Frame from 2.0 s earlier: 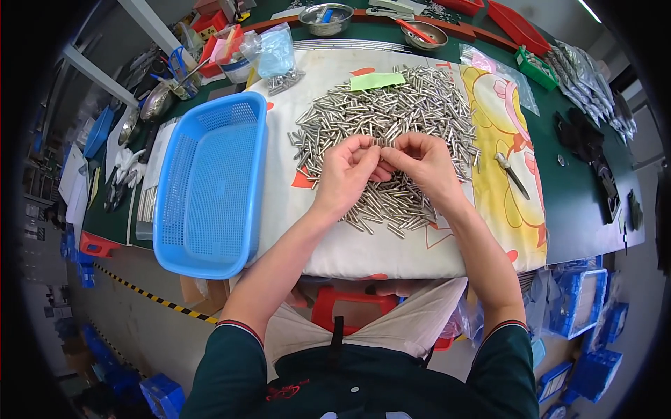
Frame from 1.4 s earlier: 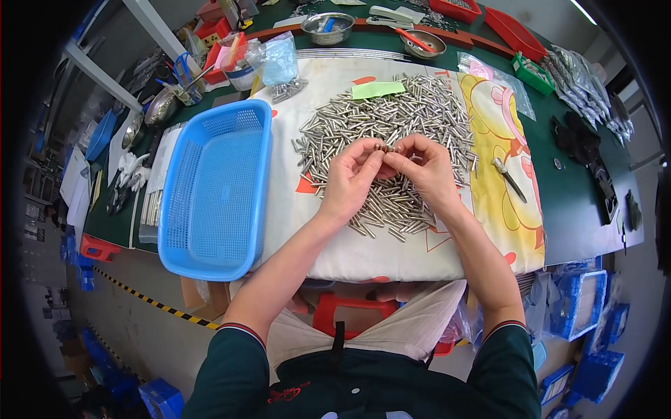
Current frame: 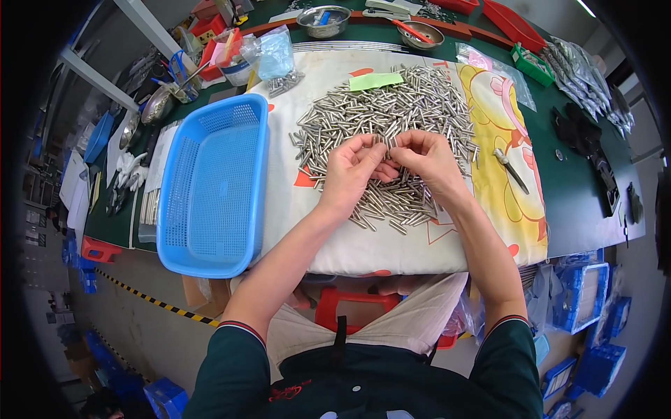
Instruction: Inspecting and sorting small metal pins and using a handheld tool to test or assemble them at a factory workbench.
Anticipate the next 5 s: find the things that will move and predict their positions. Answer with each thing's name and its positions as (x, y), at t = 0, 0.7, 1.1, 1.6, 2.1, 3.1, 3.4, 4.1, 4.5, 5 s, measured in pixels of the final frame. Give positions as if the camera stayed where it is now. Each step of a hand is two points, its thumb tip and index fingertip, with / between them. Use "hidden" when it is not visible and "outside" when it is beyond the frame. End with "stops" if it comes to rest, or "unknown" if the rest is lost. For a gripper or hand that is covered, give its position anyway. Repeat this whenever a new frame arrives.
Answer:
small bunch of metal pins: (386, 146) (386, 147) (385, 149) (386, 148) (384, 149) (387, 143) (386, 141) (345, 236) (352, 246) (349, 244)
left hand: (377, 146)/(385, 146) (377, 143)/(389, 146) (385, 154)/(392, 151) (386, 155)/(392, 151) (385, 156)/(393, 150) (379, 147)/(391, 145) (378, 146)/(390, 144) (339, 243)/(353, 230) (346, 258)/(359, 247) (343, 256)/(357, 246)
right hand: (392, 153)/(392, 154) (396, 141)/(393, 152) (392, 147)/(388, 146) (391, 151)/(387, 142) (392, 150)/(385, 145) (407, 131)/(397, 131) (406, 133)/(395, 131) (360, 230)/(351, 230) (366, 238)/(352, 235) (360, 235)/(346, 234)

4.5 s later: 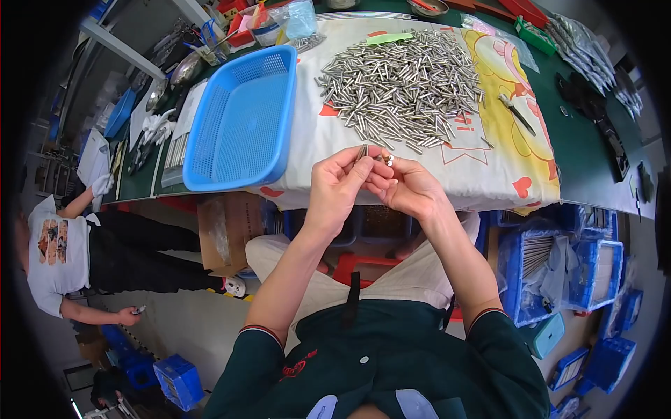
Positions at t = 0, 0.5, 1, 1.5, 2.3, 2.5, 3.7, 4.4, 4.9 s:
small bunch of metal pins: (372, 155) (370, 154) (363, 157) (367, 163) (365, 165) (354, 169) (338, 179) (327, 163) (331, 172)
left hand: (367, 158)/(379, 152) (364, 158)/(376, 152) (360, 159)/(370, 150) (367, 167)/(371, 170) (366, 170)/(371, 170) (356, 168)/(370, 167) (329, 175)/(342, 171) (328, 162)/(335, 158) (321, 162)/(336, 162)
right hand: (385, 153)/(372, 151) (379, 150)/(367, 152) (378, 148)/(368, 147) (382, 148)/(376, 148) (383, 149)/(376, 146) (415, 135)/(412, 133) (393, 160)/(393, 157) (370, 157)/(369, 155) (371, 150)/(366, 143)

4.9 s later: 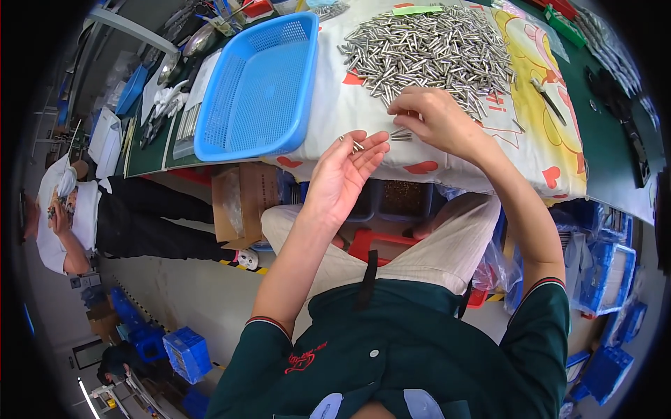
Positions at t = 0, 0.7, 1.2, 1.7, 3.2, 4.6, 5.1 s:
small bunch of metal pins: (353, 144) (388, 117) (394, 117) (397, 127) stops
dark scraper tool with wrapped handle: (549, 102) (549, 102) (549, 102) (549, 102) (549, 102) (523, 95) (446, 120)
left hand: (343, 133)/(359, 133) (373, 110)/(393, 105) (368, 111)/(364, 90) (379, 130)/(379, 118) (398, 139)/(393, 139) (385, 139)/(385, 132) (389, 142)/(389, 132)
right hand: (397, 123)/(392, 115) (384, 125)/(379, 122) (390, 114)/(403, 119) (389, 122)/(407, 122) (546, 115)/(557, 121) (553, 79)/(545, 71) (451, 94)/(442, 118)

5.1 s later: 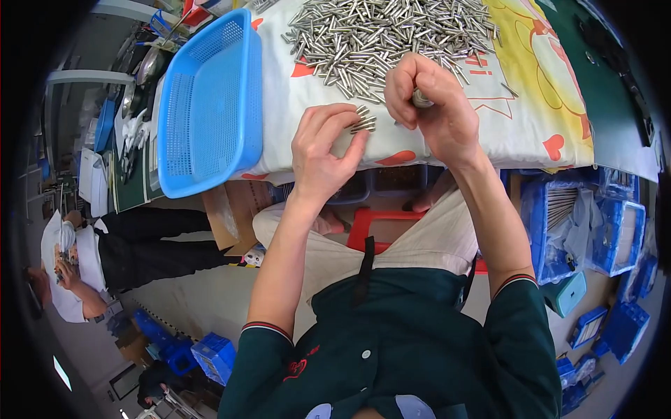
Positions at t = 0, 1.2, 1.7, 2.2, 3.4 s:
right hand: (417, 69)/(411, 101) (462, 47)/(429, 99) unknown

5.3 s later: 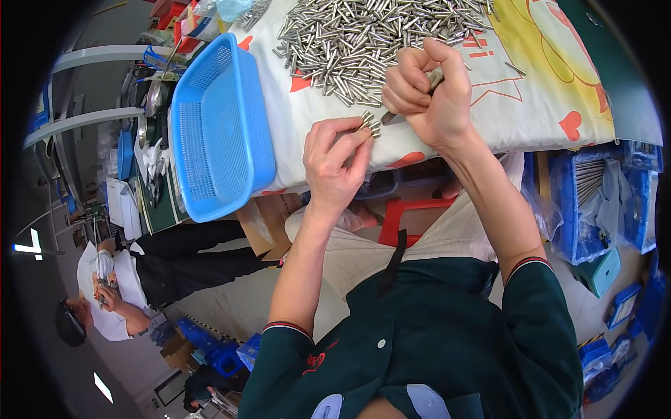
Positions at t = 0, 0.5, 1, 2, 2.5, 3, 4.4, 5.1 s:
small bunch of metal pins: (370, 125) (371, 125) (370, 124) (372, 128) (370, 126) (374, 126) (388, 125) (375, 124)
dark scraper tool with wrapped handle: (412, 97) (411, 97) (409, 97) (378, 100) (401, 86) (398, 86) (405, 87) (372, 89)
left hand: (364, 141)/(364, 136) (363, 140)/(365, 132) (365, 139)/(364, 134) (366, 141)/(364, 136) (362, 140)/(361, 135) (364, 140)/(364, 134) (386, 142)/(380, 137) (366, 140)/(365, 136)
right hand: (424, 40)/(428, 89) (423, 40)/(427, 88) (421, 38)/(426, 87) (356, 64)/(378, 102) (397, 26)/(411, 74) (389, 30)/(409, 77) (396, 32)/(415, 74) (346, 50)/(374, 81)

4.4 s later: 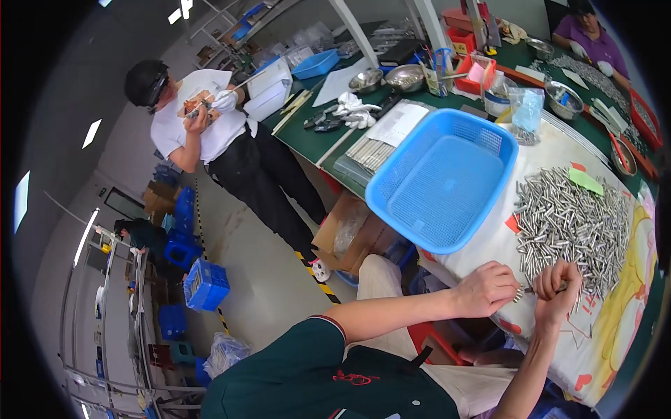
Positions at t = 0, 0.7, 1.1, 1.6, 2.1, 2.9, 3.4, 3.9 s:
small bunch of metal pins: (518, 294) (514, 287) (512, 285) stops
dark scraper tool with wrapped handle: (547, 289) (539, 277) (548, 278) (547, 279) stops
left hand: (506, 300)/(509, 296) (499, 289)/(503, 288) (497, 286)/(502, 284) (498, 283)/(503, 282) (499, 280)/(504, 279) (494, 273)/(497, 270) (492, 276)/(500, 275) (493, 277)/(501, 276)
right hand: (572, 261)/(557, 288) (551, 246)/(543, 274) (567, 252)/(555, 275) (565, 248)/(553, 276) unknown

